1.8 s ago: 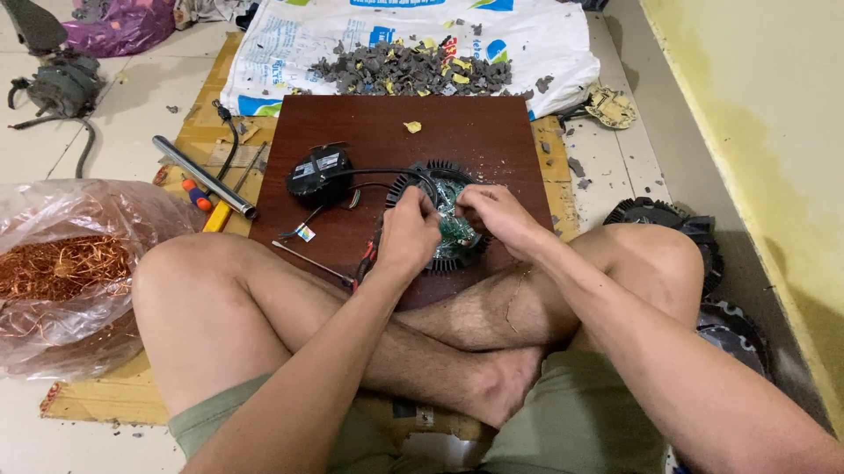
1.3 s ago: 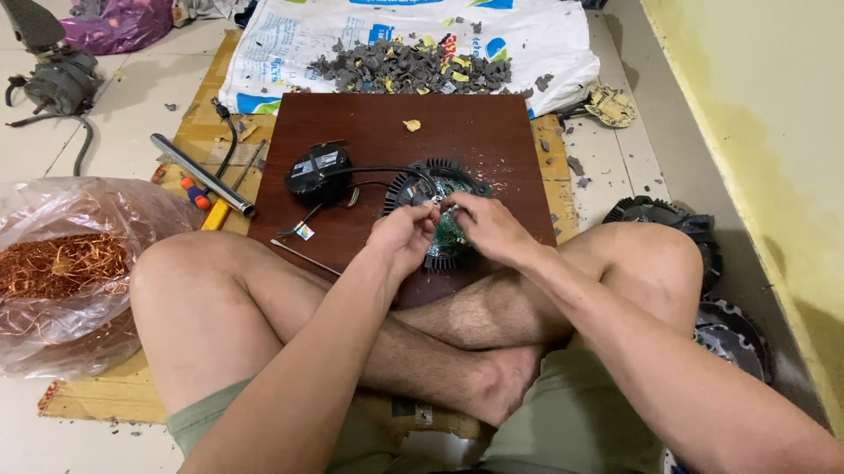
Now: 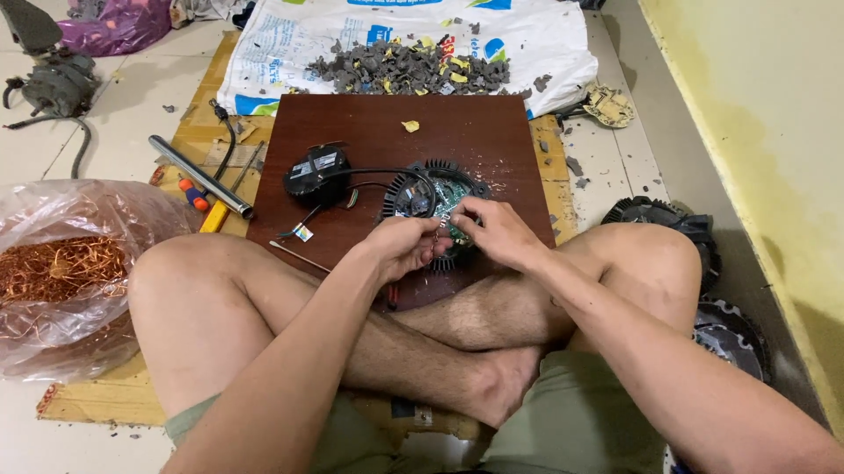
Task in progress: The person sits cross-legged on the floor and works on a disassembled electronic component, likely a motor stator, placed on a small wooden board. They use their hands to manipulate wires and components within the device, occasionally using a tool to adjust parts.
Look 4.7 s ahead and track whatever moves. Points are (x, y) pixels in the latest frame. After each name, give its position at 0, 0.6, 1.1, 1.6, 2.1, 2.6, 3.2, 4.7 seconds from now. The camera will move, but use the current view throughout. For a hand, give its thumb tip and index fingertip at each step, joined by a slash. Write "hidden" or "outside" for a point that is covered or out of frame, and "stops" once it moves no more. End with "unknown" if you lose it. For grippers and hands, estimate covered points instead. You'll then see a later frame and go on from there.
left hand: (438, 219)/(444, 230) (440, 222)/(447, 233) (434, 218)/(439, 234) (445, 239)/(450, 248) (434, 223)/(438, 232) (430, 228)/(436, 232) (452, 231)/(460, 243) (439, 228)/(436, 231)
right hand: (455, 219)/(452, 222) (452, 220)/(453, 230) (451, 227)/(445, 239) (464, 215)/(468, 232) (465, 233)/(469, 251) (454, 242)/(463, 260) (470, 197)/(476, 215) (470, 188)/(474, 180)

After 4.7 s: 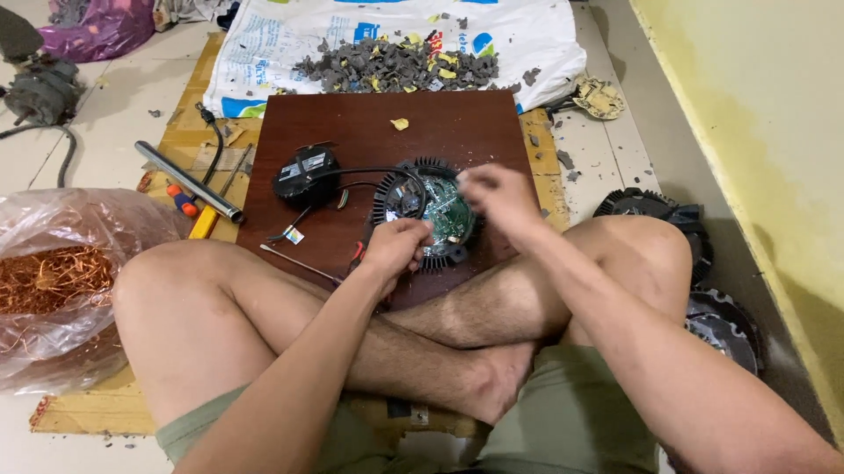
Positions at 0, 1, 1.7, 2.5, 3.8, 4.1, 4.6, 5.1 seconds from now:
left hand: (430, 225)/(428, 228) (387, 198)/(399, 198) (444, 222)/(450, 231) (409, 202)/(431, 234) (368, 177)/(386, 215) (313, 199)/(347, 232) (16, 232)/(8, 237) (105, 243)/(107, 284)
right hand: (459, 185)/(463, 176) (434, 215)/(436, 225) (496, 160)/(486, 186) (421, 191)/(437, 194) (359, 251)/(359, 190) (349, 245)/(347, 212) (391, 206)/(385, 211) (421, 216)/(414, 223)

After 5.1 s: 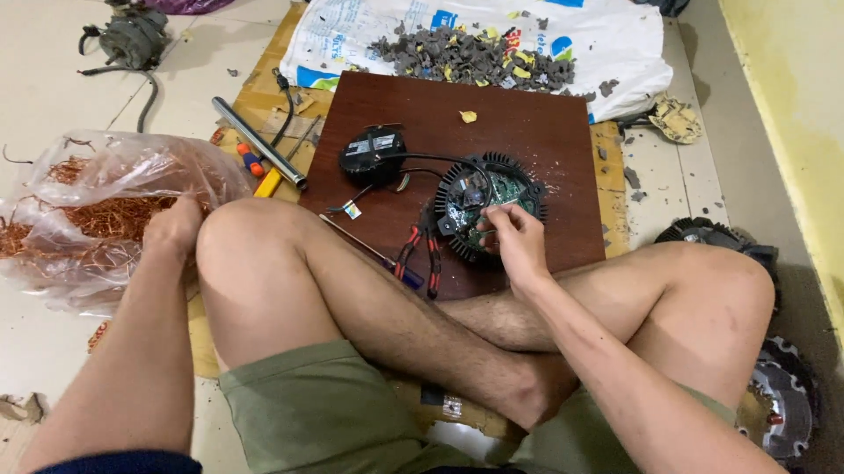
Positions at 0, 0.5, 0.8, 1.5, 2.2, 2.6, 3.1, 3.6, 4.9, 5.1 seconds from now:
left hand: (189, 188)/(181, 226) (142, 224)/(116, 234) (142, 233)/(101, 245) (448, 238)/(451, 231) (451, 252)/(452, 250) (449, 253)/(452, 250) (500, 215)/(495, 207) (505, 214)/(494, 205) (493, 221)/(490, 210) (493, 223)/(491, 213)
right hand: (491, 210)/(482, 216) (521, 216)/(511, 216) (520, 215)/(513, 212) (476, 224)/(472, 222) (523, 223)/(520, 218) (511, 236)/(512, 234) (520, 203)/(511, 202) (512, 207)/(505, 206) (499, 218)/(500, 209) (501, 218)/(501, 208)

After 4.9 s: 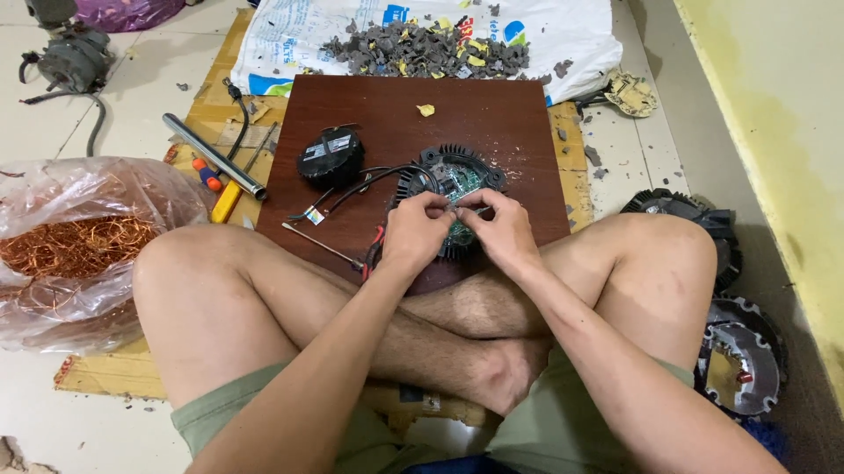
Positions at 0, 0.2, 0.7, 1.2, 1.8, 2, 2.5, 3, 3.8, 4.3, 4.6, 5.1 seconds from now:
left hand: (449, 214)/(447, 203) (450, 216)/(448, 205) (447, 215)/(445, 203) (449, 213)/(444, 204) (451, 210)/(445, 205) (453, 210)/(447, 204) (451, 206)/(447, 204) (456, 210)/(451, 203) (456, 205)/(458, 209) (459, 204)/(475, 207) (463, 201)/(462, 207) (442, 211)/(438, 201)
right hand: (455, 210)/(456, 201) (457, 210)/(457, 200) (453, 209)/(454, 200) (456, 207)/(455, 203) (458, 205)/(457, 203) (458, 206)/(457, 204) (456, 205)/(455, 201) (464, 207)/(459, 206) (464, 199)/(462, 199) (468, 197)/(471, 195) (470, 198)/(471, 195) (457, 205)/(452, 199)

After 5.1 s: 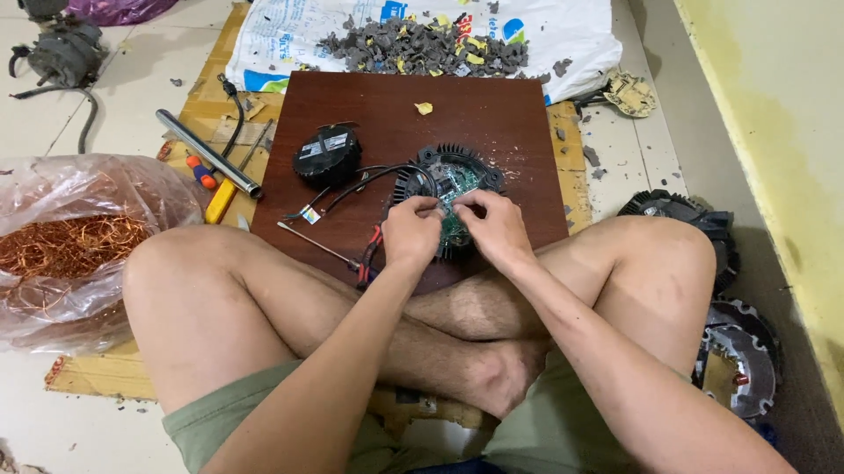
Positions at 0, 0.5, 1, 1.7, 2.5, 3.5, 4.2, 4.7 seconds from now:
right hand: (455, 206)/(450, 199) (464, 199)/(461, 192) (491, 178)/(479, 187) (482, 182)/(480, 195) (447, 208)/(452, 201) (453, 215)/(448, 199) (445, 217)/(449, 198) (447, 219)/(448, 218)

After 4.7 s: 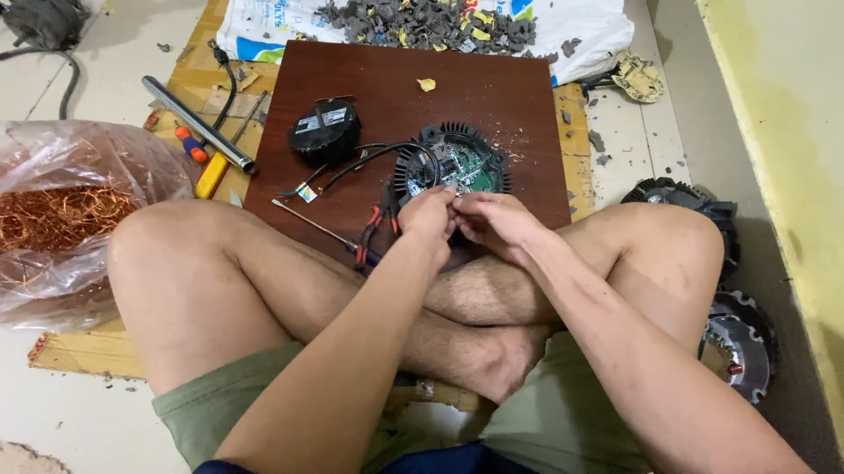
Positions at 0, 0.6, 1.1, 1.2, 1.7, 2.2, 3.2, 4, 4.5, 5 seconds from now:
thin metal hex key: hidden hidden (477, 205) (480, 201) (462, 195) hidden hidden (474, 173) stops
left hand: (454, 188)/(450, 187) (451, 190)/(449, 196) (405, 199)/(406, 197) (372, 198)/(374, 196) (283, 213)/(267, 216) (297, 217)/(284, 218) (269, 212)/(261, 210) (453, 181)/(453, 180) (457, 190)/(455, 172) (453, 193)/(456, 177)
right hand: (451, 202)/(451, 201) (449, 198)/(452, 189) (476, 177)/(465, 188) (491, 169)/(466, 189) (459, 180)/(452, 186) (458, 181)/(453, 185) (450, 216)/(460, 207) (479, 183)/(479, 179) (465, 186)/(466, 182) (464, 185)/(465, 183)

